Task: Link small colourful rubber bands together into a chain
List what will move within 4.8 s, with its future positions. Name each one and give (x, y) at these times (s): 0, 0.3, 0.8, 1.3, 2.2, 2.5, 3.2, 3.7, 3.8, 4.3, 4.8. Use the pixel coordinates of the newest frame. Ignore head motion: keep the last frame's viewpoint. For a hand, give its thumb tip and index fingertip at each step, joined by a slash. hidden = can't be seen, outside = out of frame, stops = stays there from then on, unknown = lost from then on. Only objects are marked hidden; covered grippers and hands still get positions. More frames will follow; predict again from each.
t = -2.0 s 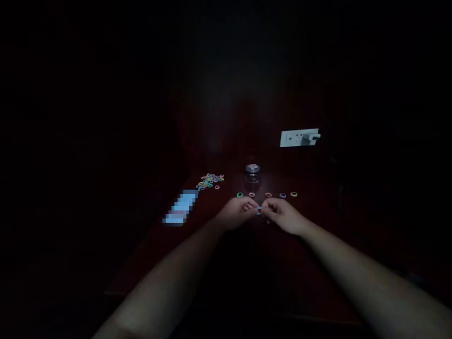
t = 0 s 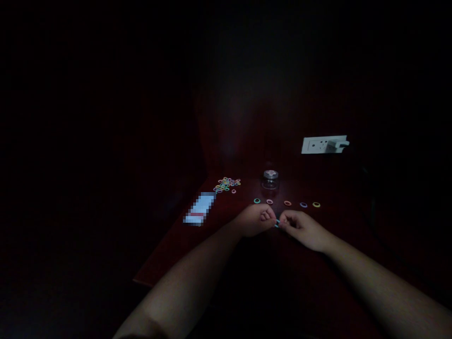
light blue rubber band: (277, 223) (277, 223) (254, 207) (238, 201) hidden hidden (244, 198) stops
pink rubber band: (234, 191) (234, 191) (234, 191) (234, 191) (234, 191) (234, 191) hidden hidden hidden (240, 193) (278, 215)
left hand: (275, 223)/(275, 222) (276, 223)/(274, 222) (252, 204)/(253, 206) (239, 198)/(239, 195) (251, 207)/(243, 197) (254, 208)/(248, 198) (247, 197)/(236, 192) (246, 197)/(234, 192) (245, 197)/(234, 192) (241, 193)/(243, 194) (277, 214)/(275, 213)

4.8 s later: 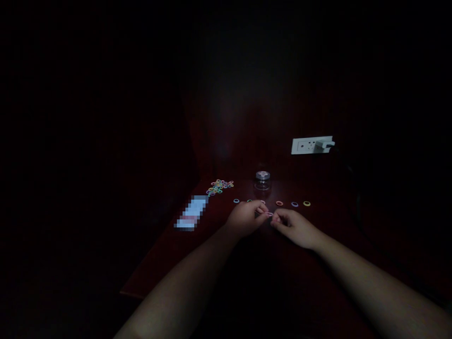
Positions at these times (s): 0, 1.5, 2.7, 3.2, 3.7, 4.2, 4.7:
right hand: (270, 223)/(276, 227) (271, 221)/(273, 223) (271, 219)/(274, 223) (271, 217)/(274, 218) (274, 213)/(279, 215) (273, 214)/(276, 216) (273, 217)/(276, 221)

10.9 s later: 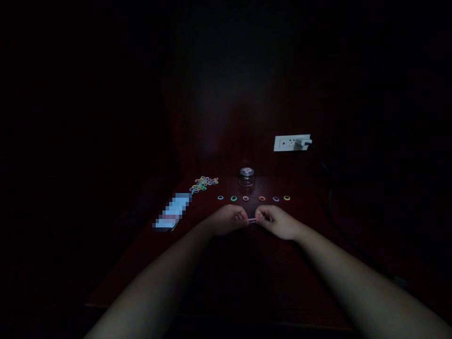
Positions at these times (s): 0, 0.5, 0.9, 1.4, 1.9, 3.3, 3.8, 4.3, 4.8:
pink rubber band: (251, 220) (250, 219) (255, 218) (255, 217) (255, 218) (254, 208) stops
left hand: (250, 224)/(247, 224) (249, 221)/(246, 222) (240, 212)/(238, 200) (239, 210)/(232, 196) (241, 212)/(235, 198) (254, 211)/(253, 210) stops
right hand: (255, 221)/(259, 223) (254, 220)/(257, 222) (255, 219)/(259, 221) (255, 219)/(260, 220) (255, 218)/(259, 220) (255, 211)/(258, 213) stops

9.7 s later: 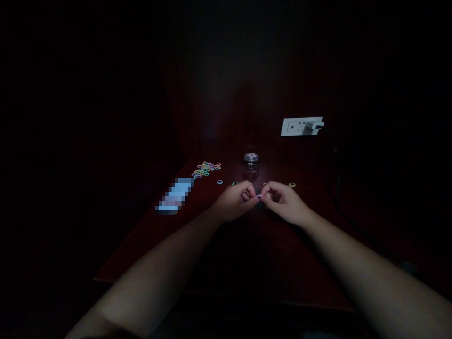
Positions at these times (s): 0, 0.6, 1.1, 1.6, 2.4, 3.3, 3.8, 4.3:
left hand: (260, 200)/(254, 199) (260, 197)/(256, 195) (255, 194)/(255, 198) (254, 192)/(255, 196) (256, 193)/(256, 196) (255, 192)/(255, 194) (260, 197)/(259, 196) (256, 194)/(256, 195)
right hand: (260, 199)/(264, 199) (260, 196)/(261, 199) (264, 190)/(267, 194) (262, 191)/(263, 195) (260, 192)/(262, 196) (264, 190)/(267, 194) (259, 195)/(262, 198) (263, 192)/(266, 195)

